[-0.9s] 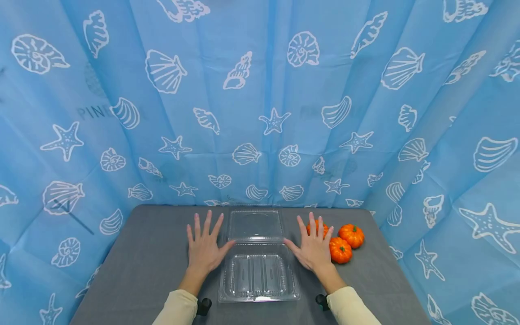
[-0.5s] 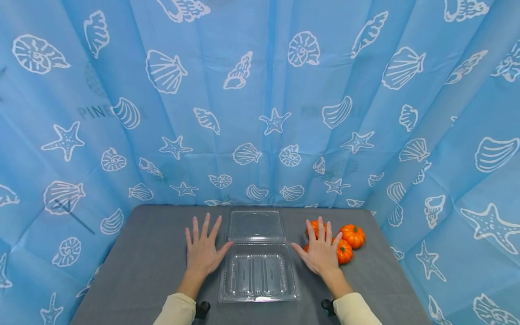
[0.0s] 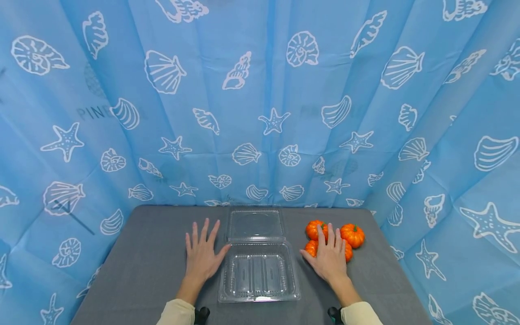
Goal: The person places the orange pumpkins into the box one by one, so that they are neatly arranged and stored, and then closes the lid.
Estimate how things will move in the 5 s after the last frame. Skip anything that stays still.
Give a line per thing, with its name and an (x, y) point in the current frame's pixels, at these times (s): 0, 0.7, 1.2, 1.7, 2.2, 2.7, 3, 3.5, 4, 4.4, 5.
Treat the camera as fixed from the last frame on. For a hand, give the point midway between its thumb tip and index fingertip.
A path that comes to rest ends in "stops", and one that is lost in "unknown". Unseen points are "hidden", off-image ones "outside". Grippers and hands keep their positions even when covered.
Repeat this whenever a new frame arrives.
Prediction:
small orange pumpkin: (313, 249) (313, 249) (315, 253) (312, 253) (309, 255) (309, 257) (309, 255) (309, 245) (299, 239) (286, 242) (271, 248)
left hand: (229, 233) (227, 241) (230, 245) (234, 249) (232, 254) (232, 254) (231, 254) (230, 256) stops
right hand: (316, 238) (321, 246) (321, 248) (318, 250) (310, 253) (314, 248) (315, 246) (315, 238) (305, 235) (291, 239) (276, 246)

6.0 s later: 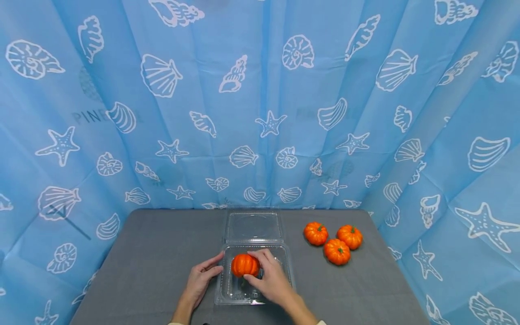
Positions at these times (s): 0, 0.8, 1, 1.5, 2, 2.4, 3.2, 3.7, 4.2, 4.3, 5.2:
small orange pumpkin: (245, 265) (237, 278) (237, 281) stops
right hand: (251, 266) (242, 278) (241, 277) (239, 276) (246, 257) (255, 251) (270, 248) (283, 239) (296, 228) (298, 226) (311, 225)

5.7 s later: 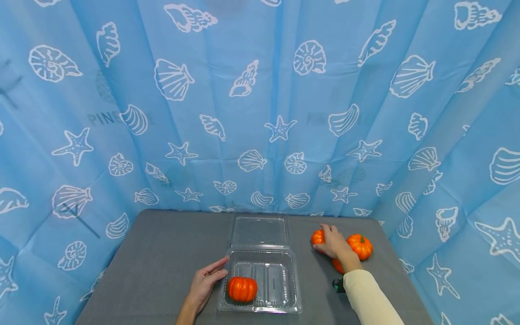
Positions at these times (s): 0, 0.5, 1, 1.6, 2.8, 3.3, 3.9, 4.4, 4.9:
small orange pumpkin: (319, 238) (318, 235) (313, 236) (306, 239) (289, 255) (281, 262) (276, 272) (274, 281) (274, 288)
right hand: (322, 235) (320, 233) (315, 236) (306, 237) (288, 251) (282, 259) (277, 269) (273, 279) (273, 288)

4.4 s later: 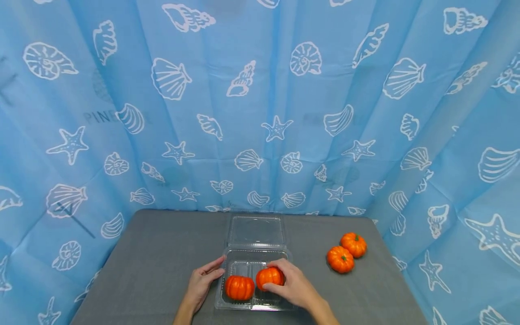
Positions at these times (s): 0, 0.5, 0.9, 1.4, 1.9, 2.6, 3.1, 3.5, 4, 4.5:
small orange pumpkin: (271, 279) (271, 286) (269, 286) stops
right hand: (270, 277) (270, 286) (269, 287) (267, 286) (273, 267) (277, 256) (287, 250) (297, 249) (314, 246) (329, 250)

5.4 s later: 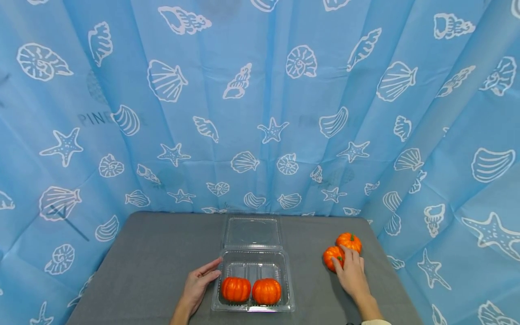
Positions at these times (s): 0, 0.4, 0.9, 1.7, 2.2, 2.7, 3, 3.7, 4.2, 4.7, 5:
small orange pumpkin: (334, 258) (332, 259) (326, 260) (323, 253) (318, 248) (311, 242) (307, 240) (294, 242) (281, 248) (274, 257) (272, 259)
right hand: (342, 253) (339, 255) (331, 257) (330, 244) (322, 241) (314, 237) (311, 237) (297, 243) (286, 250) (278, 257) (277, 260)

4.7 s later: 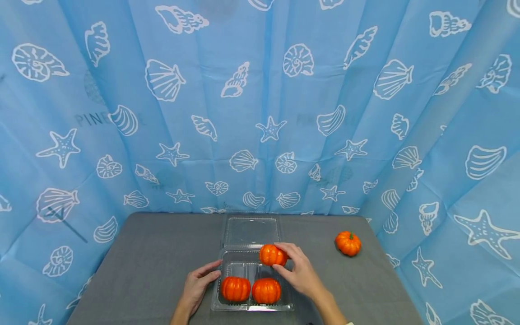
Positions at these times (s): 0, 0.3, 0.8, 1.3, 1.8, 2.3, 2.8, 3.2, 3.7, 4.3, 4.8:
small orange pumpkin: (273, 255) (271, 258) (268, 259) (268, 261) (269, 265) stops
right hand: (278, 256) (276, 259) (274, 259) (273, 260) (274, 264) (274, 261) (281, 257) (287, 250) (300, 243) (314, 242) (329, 236)

